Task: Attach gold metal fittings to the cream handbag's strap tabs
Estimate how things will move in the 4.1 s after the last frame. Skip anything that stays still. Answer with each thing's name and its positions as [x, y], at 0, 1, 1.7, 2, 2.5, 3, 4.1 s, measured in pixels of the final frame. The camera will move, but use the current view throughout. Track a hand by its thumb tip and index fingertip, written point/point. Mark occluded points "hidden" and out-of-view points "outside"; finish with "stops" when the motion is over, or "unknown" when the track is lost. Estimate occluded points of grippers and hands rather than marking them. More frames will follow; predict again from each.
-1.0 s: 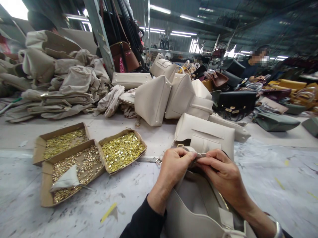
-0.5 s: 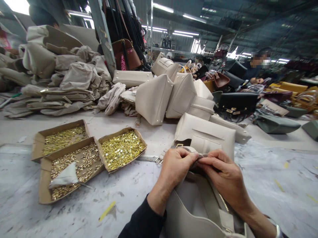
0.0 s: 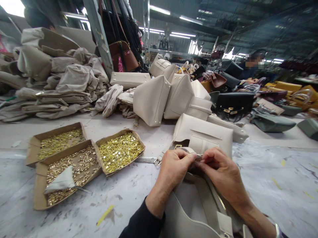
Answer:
open cream handbag with strap: [200, 204] [202, 205] [205, 204] [206, 206] [207, 204] [206, 206] [208, 201]
left hand: [196, 154]/[195, 164] [197, 156]/[195, 165] [197, 163]/[195, 162] [194, 161]/[196, 161] [191, 158]/[191, 157] [198, 159]/[192, 158] [199, 160]/[193, 162]
right hand: [198, 161]/[202, 163] [197, 161]/[202, 161] [200, 161]/[199, 159] [201, 158]/[197, 158] [199, 157]/[194, 155] [200, 161]/[195, 157] [201, 159]/[200, 162]

